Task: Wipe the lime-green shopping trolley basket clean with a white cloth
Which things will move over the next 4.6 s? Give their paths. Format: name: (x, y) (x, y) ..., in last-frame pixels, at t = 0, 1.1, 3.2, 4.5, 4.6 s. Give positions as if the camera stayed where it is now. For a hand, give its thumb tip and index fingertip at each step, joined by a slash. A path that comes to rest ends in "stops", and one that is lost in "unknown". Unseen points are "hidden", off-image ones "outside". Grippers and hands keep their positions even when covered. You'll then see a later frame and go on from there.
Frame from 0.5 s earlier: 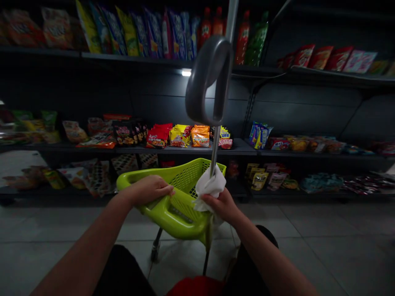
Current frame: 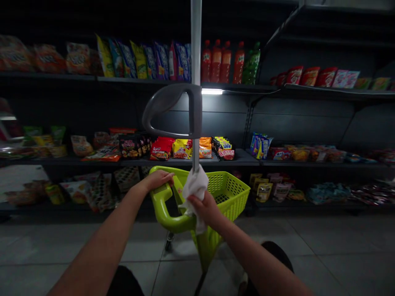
lime-green shopping trolley: (202, 199) hidden (198, 186) stops
white cloth: (195, 189) (229, 184) (189, 242) hidden hidden
right hand: (189, 195)/(191, 194) (226, 188)/(227, 192) (194, 236)/(194, 236) unknown

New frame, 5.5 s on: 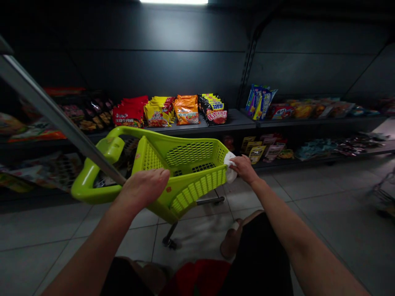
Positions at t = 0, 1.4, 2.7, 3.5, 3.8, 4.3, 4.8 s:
lime-green shopping trolley: (170, 169) (148, 186) (160, 178) (176, 167) (175, 167) stops
white cloth: (230, 166) (207, 212) (208, 178) (185, 194) (224, 171) (178, 201) (232, 173)
left hand: (162, 180)/(162, 183) (168, 202)/(162, 209) (191, 183)/(185, 188) (180, 182)/(179, 182) (181, 181)/(179, 182) (181, 178)/(175, 181) (180, 179)/(174, 181)
right hand: (228, 166)/(227, 162) (213, 225)/(207, 213) (212, 180)/(209, 174) (184, 202)/(185, 194) (225, 174)/(227, 169) (177, 221)/(172, 210) (227, 174)/(230, 173)

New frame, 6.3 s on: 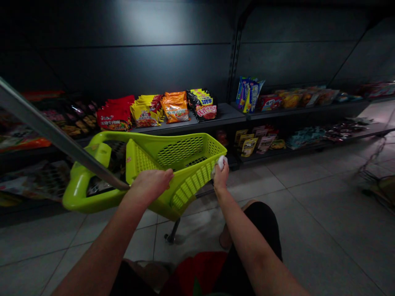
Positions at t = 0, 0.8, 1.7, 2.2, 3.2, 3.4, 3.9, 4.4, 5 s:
white cloth: (220, 164) (220, 170) (220, 175) (213, 185) (218, 177) (218, 177) (211, 184) (211, 181) (205, 186)
right hand: (218, 165)/(223, 159) (220, 174)/(217, 166) (222, 171)/(223, 164) (214, 182)/(212, 176) (221, 180)/(217, 170) (220, 179)/(217, 169) (214, 186)/(209, 176) (212, 187)/(208, 177) (209, 189)/(205, 179)

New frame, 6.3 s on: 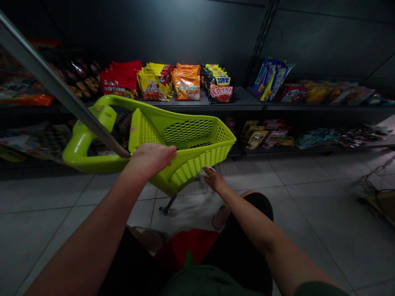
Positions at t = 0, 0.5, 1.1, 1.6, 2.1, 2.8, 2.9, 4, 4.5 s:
white cloth: (204, 173) (199, 175) (197, 175) (195, 182) (194, 183) (190, 189) (190, 187) (183, 194) (182, 196)
right hand: (207, 178)/(203, 168) (201, 180)/(198, 169) (198, 182)/(193, 172) (198, 185)/(194, 173) (199, 186)/(190, 176) (195, 193)/(187, 183) (195, 193)/(186, 182) (188, 195)/(179, 186) (187, 197)/(181, 186)

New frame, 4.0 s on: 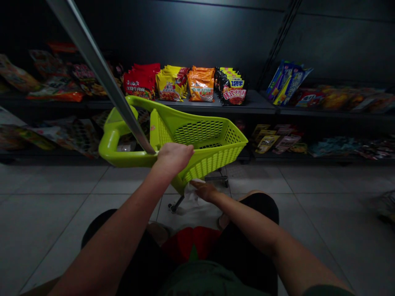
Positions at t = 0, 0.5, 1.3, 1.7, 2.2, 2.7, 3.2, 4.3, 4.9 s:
white cloth: (192, 191) (191, 193) (199, 191) (199, 184) (198, 180) (199, 184) (205, 182) (204, 174) (207, 171)
right hand: (197, 192)/(189, 183) (196, 194)/(190, 184) (201, 190)/(196, 181) (204, 188)/(197, 178) (203, 186)/(198, 175) (203, 187)/(198, 177) (208, 185)/(203, 176) (208, 180)/(204, 168) (213, 177)/(209, 166)

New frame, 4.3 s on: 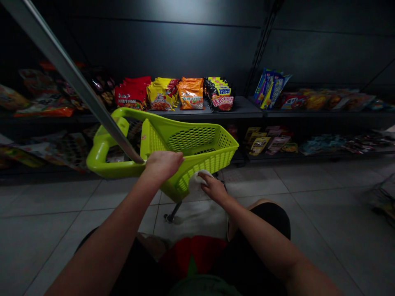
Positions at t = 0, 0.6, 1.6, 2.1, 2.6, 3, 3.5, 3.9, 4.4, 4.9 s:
white cloth: (197, 180) (200, 177) (207, 173) (206, 173) (210, 171) (208, 170) (215, 172) (220, 171) (226, 167) (204, 174)
right hand: (202, 186)/(197, 174) (206, 182)/(202, 172) (211, 177)/(208, 167) (209, 175)/(207, 165) (214, 174)/(212, 164) (213, 172)/(211, 162) (220, 170)/(217, 162) (224, 168)/(222, 160) (230, 164)/(229, 158) (209, 175)/(208, 165)

